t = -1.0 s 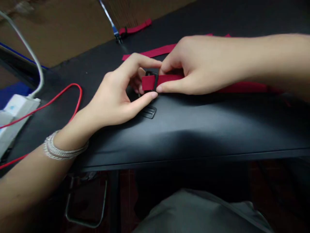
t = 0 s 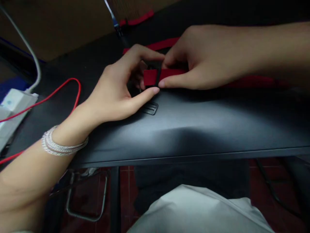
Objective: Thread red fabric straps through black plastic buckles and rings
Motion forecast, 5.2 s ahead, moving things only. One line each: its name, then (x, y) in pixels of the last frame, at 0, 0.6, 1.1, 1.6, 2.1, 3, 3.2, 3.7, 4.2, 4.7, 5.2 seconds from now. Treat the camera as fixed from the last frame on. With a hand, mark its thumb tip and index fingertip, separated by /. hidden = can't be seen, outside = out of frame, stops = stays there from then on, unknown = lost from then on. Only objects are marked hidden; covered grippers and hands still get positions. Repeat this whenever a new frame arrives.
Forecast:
red fabric strap: (230, 84) (229, 84) (228, 84) (174, 73) (228, 85) stops
left hand: (157, 93)/(168, 62) (158, 93)/(167, 62) (161, 95)/(166, 62) (161, 98)/(168, 63) (161, 97)/(167, 63) (162, 100)/(170, 62) (160, 98)/(169, 63) (162, 96)/(167, 63) stops

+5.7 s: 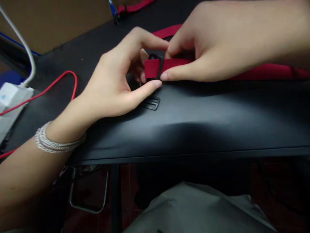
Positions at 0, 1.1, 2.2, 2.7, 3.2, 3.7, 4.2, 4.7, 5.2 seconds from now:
red fabric strap: (239, 76) (241, 75) (236, 77) (236, 76) (237, 76) (242, 75) (172, 58) (176, 63) (239, 73)
black plastic buckle: (156, 66) (156, 67) (156, 67) (156, 67) (156, 67) (155, 65) (153, 62) (155, 67) (152, 78)
left hand: (162, 86)/(168, 49) (161, 85)/(169, 48) (164, 86)/(169, 49) (165, 88)/(168, 50) (163, 85)/(171, 51) (164, 83)/(168, 50) (155, 75)/(161, 57) (149, 78)/(155, 58) (139, 74)/(153, 64)

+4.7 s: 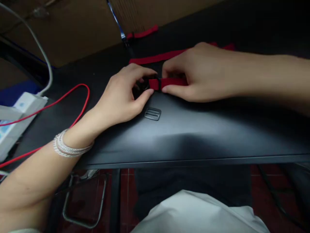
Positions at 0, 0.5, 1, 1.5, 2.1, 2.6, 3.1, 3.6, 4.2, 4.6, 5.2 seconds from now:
red fabric strap: (174, 82) (224, 93) (163, 92) (162, 93) (160, 94) (165, 93) (178, 94) stops
red fabric strap: (173, 54) (173, 54) (173, 54) (173, 54) (173, 54) (173, 54) (160, 68) (169, 73) (167, 48) (173, 63) (176, 64)
black plastic buckle: (157, 84) (155, 92) (155, 96) (155, 100) stops
left hand: (152, 92)/(157, 76) (144, 89)/(155, 81) (145, 90)/(153, 80) (144, 87)/(154, 82) (149, 94)/(161, 91) (144, 89)/(157, 85) (146, 92)/(158, 89) (147, 93)/(158, 89) (147, 92)/(158, 87) (148, 86)/(151, 64) (151, 82)/(156, 70)
right hand: (164, 91)/(170, 88) (163, 94)/(169, 95) (163, 97)/(167, 93) (164, 97)/(169, 96) (162, 98)/(170, 97) (163, 90)/(159, 80) (169, 77)/(162, 71) (173, 73)/(164, 68) (184, 51)/(165, 49) (180, 61)/(179, 67) (163, 68)/(153, 69)

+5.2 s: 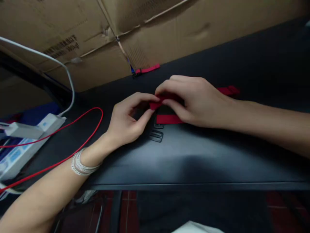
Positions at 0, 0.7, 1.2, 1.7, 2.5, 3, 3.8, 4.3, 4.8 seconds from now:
red fabric strap: (174, 99) (181, 96) (181, 96) (184, 94) (184, 96) (180, 102) (182, 97) (182, 99) (197, 104)
black plastic buckle: (158, 125) (158, 125) (158, 125) (158, 125) (158, 125) (158, 125) (159, 124) (156, 120) (154, 116)
left hand: (155, 110)/(159, 101) (155, 103)/(149, 97) (154, 106)/(152, 96) (155, 106)/(153, 95) (153, 106)/(152, 99) (144, 109)/(150, 102) (161, 132)/(157, 122) (158, 125)/(160, 116) (156, 124)/(158, 114)
right hand: (165, 100)/(157, 98) (164, 97)/(159, 94) (162, 99)/(157, 99) (169, 93)/(161, 97) (171, 97)/(166, 97) (164, 111)/(168, 106) (167, 103)/(167, 98) (171, 103)/(168, 98) (175, 83)/(174, 84)

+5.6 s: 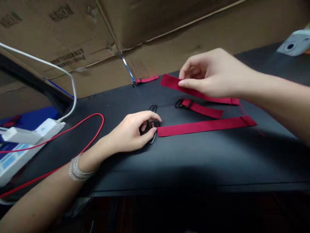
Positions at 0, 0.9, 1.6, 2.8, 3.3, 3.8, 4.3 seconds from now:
red fabric strap: (201, 95) (199, 89) (193, 116) (200, 115) (201, 118) (201, 120) (202, 122)
black plastic buckle: (154, 124) (151, 118) (151, 115) stops
left hand: (154, 129)/(160, 123) (151, 120)/(158, 117) (154, 120)/(157, 110) (151, 116)/(150, 114) (151, 116)/(147, 114) (154, 120)/(149, 116) (157, 120)/(150, 116)
right hand: (179, 83)/(180, 85) (179, 83)/(177, 83) (172, 112)/(174, 114) (173, 110)/(177, 113) (170, 118)/(176, 118) (170, 118)/(174, 117) (168, 115)/(171, 118)

